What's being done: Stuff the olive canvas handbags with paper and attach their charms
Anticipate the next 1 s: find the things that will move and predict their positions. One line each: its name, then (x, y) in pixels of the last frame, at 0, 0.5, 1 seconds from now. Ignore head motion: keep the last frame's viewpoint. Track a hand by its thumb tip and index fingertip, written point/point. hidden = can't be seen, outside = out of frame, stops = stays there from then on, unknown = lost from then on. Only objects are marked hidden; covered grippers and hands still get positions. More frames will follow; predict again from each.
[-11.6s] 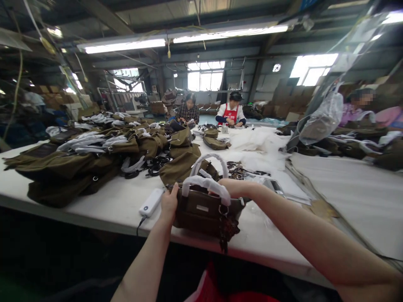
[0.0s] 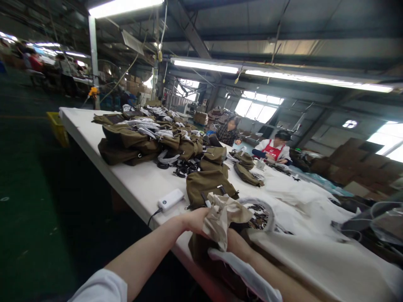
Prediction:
beige stuffing paper sheet: (222, 217) (222, 214) (227, 226)
left hand: (213, 246)/(220, 224) (216, 233)/(219, 211) (216, 233)/(218, 232)

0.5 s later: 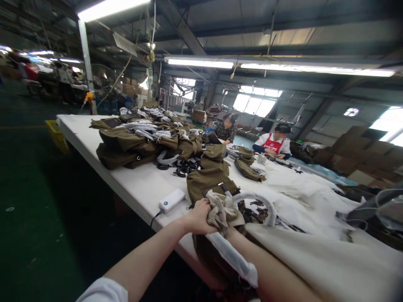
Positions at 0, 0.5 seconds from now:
beige stuffing paper sheet: (222, 212) (228, 223)
left hand: (217, 232)/(219, 209) (217, 232)/(220, 230)

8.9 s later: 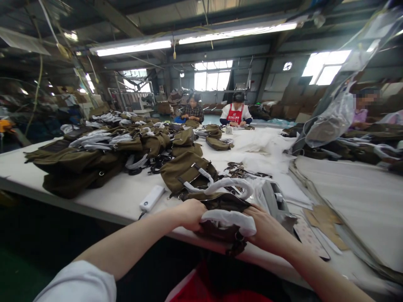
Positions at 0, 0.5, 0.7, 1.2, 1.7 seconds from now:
olive canvas handbag with white-wrapped handles: (220, 222) (222, 220) (224, 226) (219, 229) (237, 225)
left hand: (203, 233)/(204, 224) (221, 185)/(227, 199) (258, 227)/(247, 218) (260, 220)/(253, 221) (213, 206)/(205, 212)
right hand: (246, 230)/(241, 225) (264, 213)/(266, 223) (262, 212)/(260, 223) (264, 216)/(265, 227) (279, 217)/(282, 230)

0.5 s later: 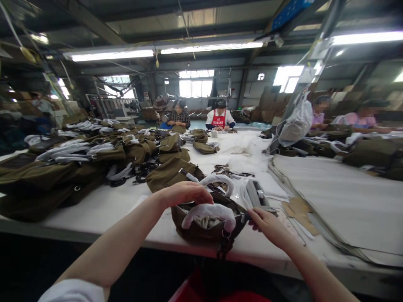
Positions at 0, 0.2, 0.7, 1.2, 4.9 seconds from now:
olive canvas handbag with white-wrapped handles: (208, 222) (211, 228) (206, 232) (223, 226) (202, 218)
brown cardboard piece: (298, 208) (298, 208) (298, 208) (298, 208) (295, 231)
left hand: (204, 188)/(211, 201) (241, 224)/(231, 218) (243, 218)/(238, 220) (199, 209)/(192, 217) (226, 279)/(225, 270)
right hand: (246, 211)/(249, 220) (244, 210)/(244, 221) (246, 213)/(249, 224) (259, 213)/(263, 225) (287, 221)/(283, 213)

